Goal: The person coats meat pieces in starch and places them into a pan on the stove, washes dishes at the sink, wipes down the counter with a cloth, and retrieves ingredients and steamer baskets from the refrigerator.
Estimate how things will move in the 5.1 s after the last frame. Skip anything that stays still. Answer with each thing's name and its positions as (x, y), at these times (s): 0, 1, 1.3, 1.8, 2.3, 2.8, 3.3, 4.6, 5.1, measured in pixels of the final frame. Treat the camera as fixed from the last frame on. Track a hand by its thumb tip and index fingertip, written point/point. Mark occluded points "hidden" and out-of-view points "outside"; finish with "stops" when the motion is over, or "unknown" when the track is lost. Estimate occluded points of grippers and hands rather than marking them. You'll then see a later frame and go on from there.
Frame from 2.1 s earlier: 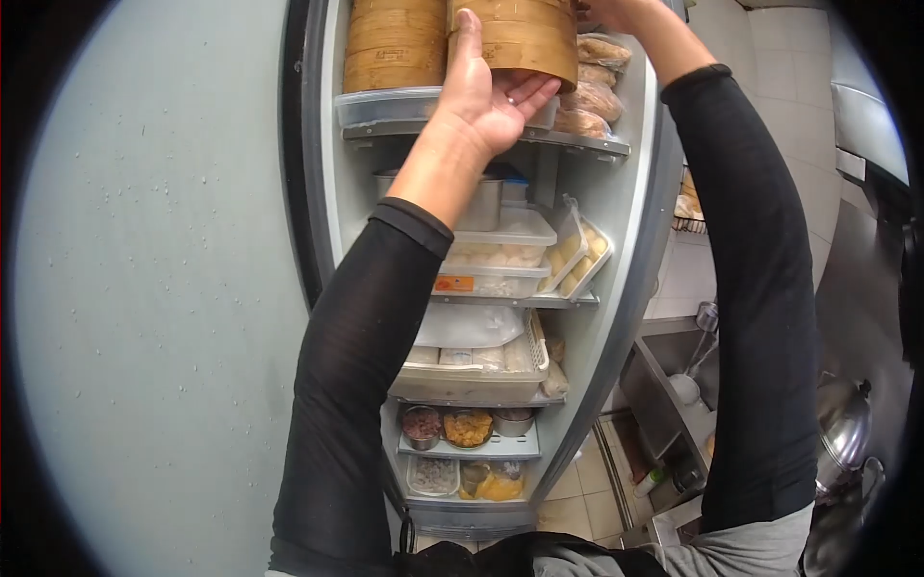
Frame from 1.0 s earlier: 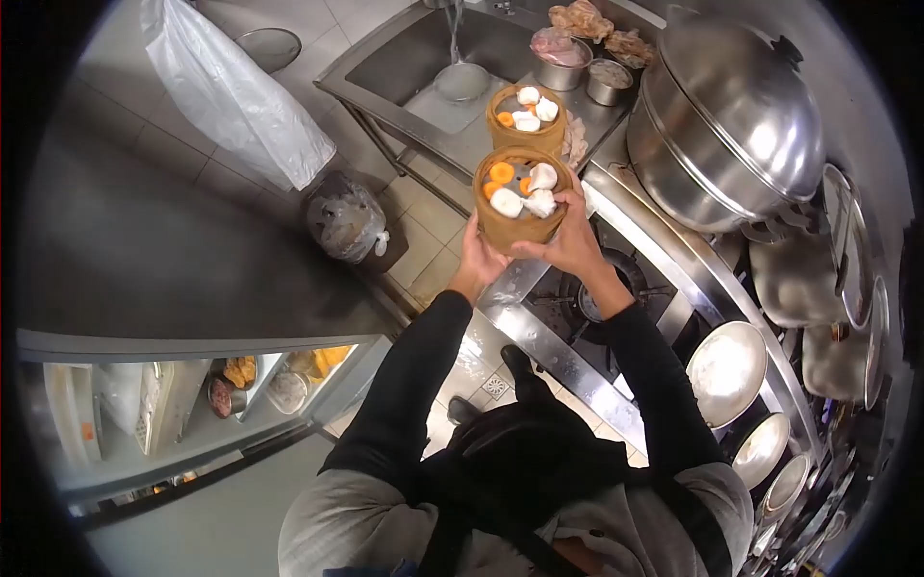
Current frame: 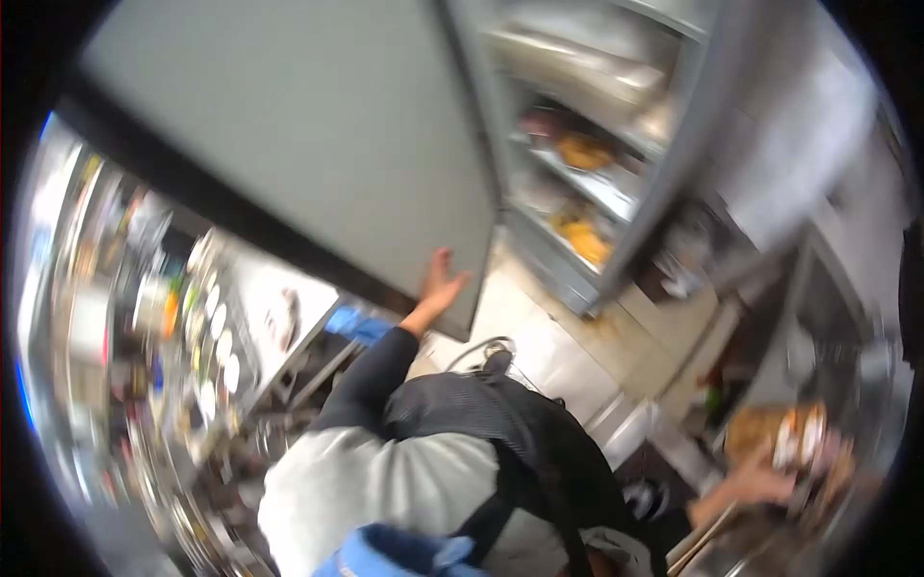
grey refrigerator door: (318, 144) (228, 157) (154, 100) (154, 100) (154, 100) (216, 62) (357, 67) (329, 130) (329, 112)
large plastic bag of meat: (282, 317) (250, 300) (270, 328) (289, 234) (250, 192) hidden hidden hidden hidden
left hand: (469, 275)/(449, 249) (271, 323)/(246, 313) (275, 353)/(287, 343) (290, 270)/(311, 235) (219, 190)/(181, 190) (224, 179)/(189, 180) (241, 190)/(206, 188) (262, 248)/(247, 237) (286, 218)/(264, 222)
right hand: (769, 442)/(793, 472) (298, 236)/(299, 188) (379, 287)/(382, 273) (305, 283)/(328, 237) (284, 242)/(293, 190) unknown

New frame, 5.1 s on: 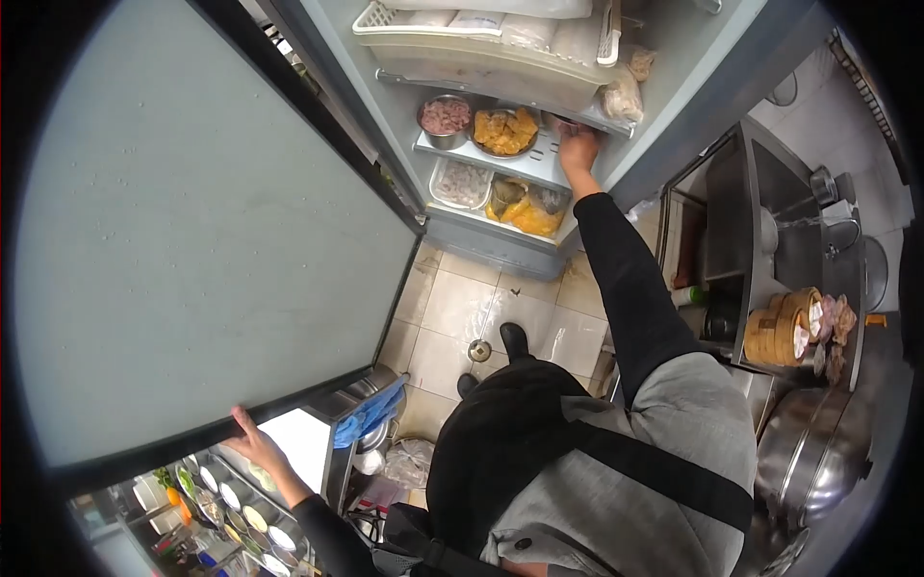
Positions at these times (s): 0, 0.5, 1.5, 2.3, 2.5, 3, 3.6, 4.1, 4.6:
grey refrigerator door: (195, 245) (169, 419) stops
round steel pot: (572, 128) (440, 282) (295, 463) (305, 461) (302, 462) (298, 458) (294, 458) (258, 458) (246, 445)
flat bag of sliced meat: hidden (404, 321) (274, 515) (255, 528) stops
small knotted bag of meat: (217, 404) (217, 404) (217, 404) (231, 414) (233, 443) (227, 464) stops
left hand: (236, 410)/(214, 418) (399, 348)/(387, 317) (278, 506)/(269, 503) (233, 423)/(227, 421) (235, 453)/(228, 449) (209, 467)/(208, 464) (283, 497)/(290, 498) (265, 483)/(270, 488) (265, 485)/(266, 482)
right hand: (558, 122)/(574, 118) (484, 309)/(481, 298) (321, 468)/(310, 461) (330, 464)/(317, 456) (325, 464)/(313, 458) (320, 464)/(307, 458) (313, 453)/(295, 446) (379, 418)/(377, 413) (506, 358)/(510, 358)

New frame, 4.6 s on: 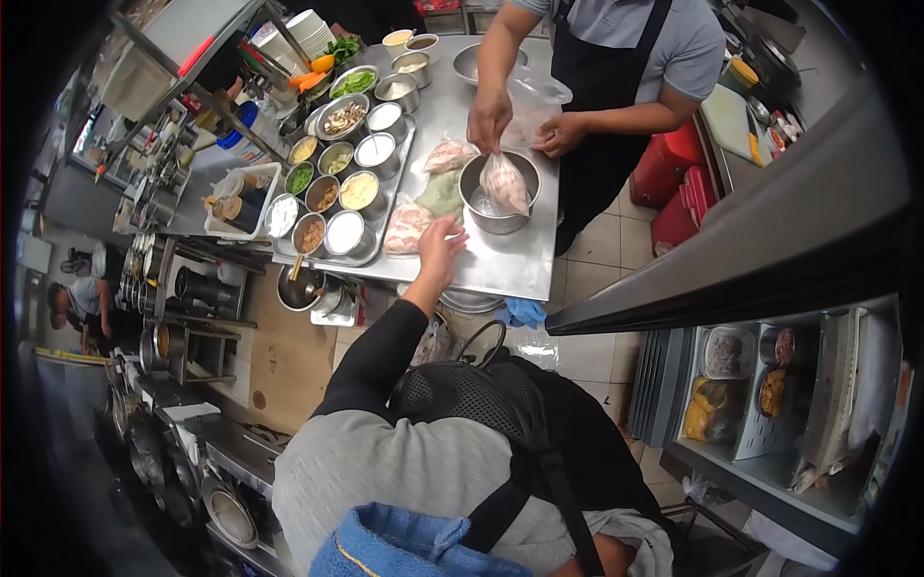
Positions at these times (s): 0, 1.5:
left hand: (452, 221)/(456, 221) (422, 361)/(422, 362)
right hand: (604, 435)/(604, 438) (605, 360)/(637, 328)

